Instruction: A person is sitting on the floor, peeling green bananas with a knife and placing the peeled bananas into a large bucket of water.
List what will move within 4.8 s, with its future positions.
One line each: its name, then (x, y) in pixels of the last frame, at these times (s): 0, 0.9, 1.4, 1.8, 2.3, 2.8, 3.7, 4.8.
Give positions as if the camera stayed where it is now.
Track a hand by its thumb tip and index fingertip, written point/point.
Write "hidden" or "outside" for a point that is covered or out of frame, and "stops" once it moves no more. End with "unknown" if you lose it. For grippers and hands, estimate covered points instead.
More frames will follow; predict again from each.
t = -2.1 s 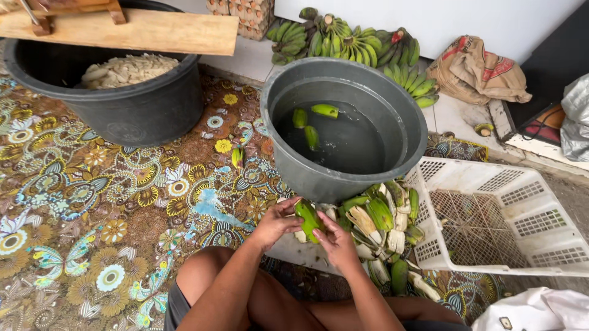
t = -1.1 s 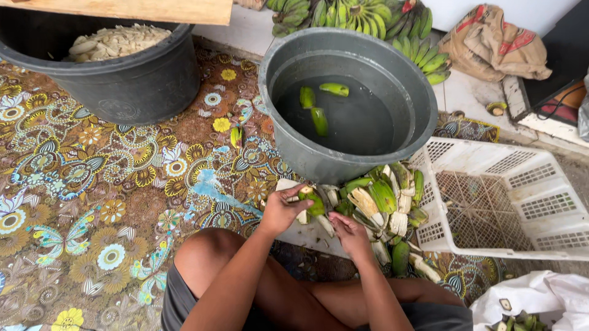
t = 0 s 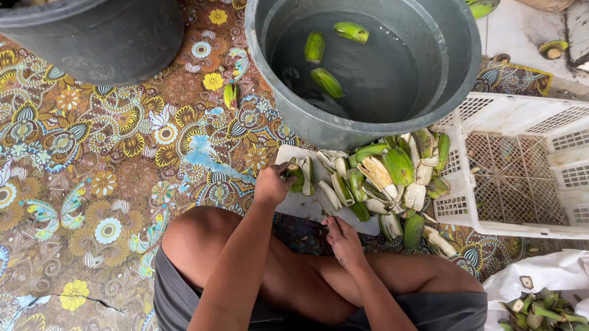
kitchen knife: (325, 204) (330, 199) (311, 196) (311, 196) (315, 198) (317, 207) (311, 207) (310, 199)

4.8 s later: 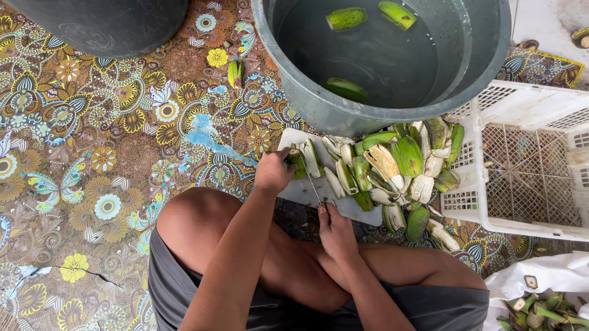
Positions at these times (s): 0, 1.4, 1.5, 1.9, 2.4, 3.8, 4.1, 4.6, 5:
green banana: (296, 164) (297, 163) (298, 165) (297, 165) (297, 165) (292, 162) (317, 156) (349, 213) (346, 219)
kitchen knife: (313, 186) hidden hidden (316, 187) (312, 185) (317, 193) (328, 183) (315, 189) (315, 189)
left hand: (292, 167)/(287, 152) (293, 165)/(286, 151) (293, 166)/(285, 151) (294, 167)/(288, 151) (293, 166)/(288, 150) (292, 165)/(282, 151) (312, 164)/(300, 159) (346, 215)/(340, 219) (342, 217)/(334, 231)
right hand: (325, 207)/(322, 204) (327, 218)/(329, 219) (326, 218)/(329, 221) (329, 209)/(326, 205) (326, 207)/(324, 202) (328, 214)/(333, 215) (363, 176)/(367, 171) (368, 199)/(356, 202) (361, 201)/(352, 199)

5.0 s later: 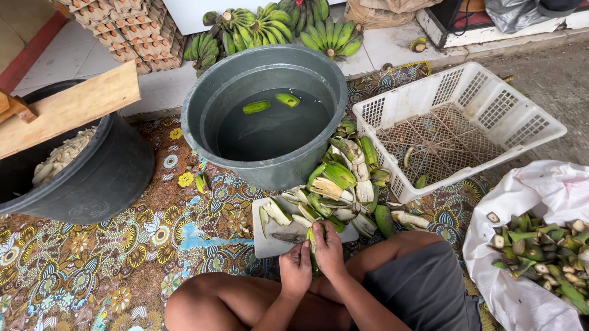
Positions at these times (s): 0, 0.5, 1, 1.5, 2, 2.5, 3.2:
green banana: (313, 244) (318, 236) (313, 241) (311, 240) (307, 240) (304, 243) (302, 277)
left hand: (306, 243)/(308, 258) (318, 246)/(315, 243) (304, 241)/(304, 254) (309, 241)/(308, 242) (303, 243)/(301, 250) (303, 242)/(298, 241) (303, 266)/(297, 246)
right hand: (317, 225)/(314, 228) (329, 217)/(323, 221) (330, 214)/(318, 222) (327, 221)/(316, 222) (321, 223)/(313, 239) (315, 227)/(312, 244) (293, 243)/(300, 258)

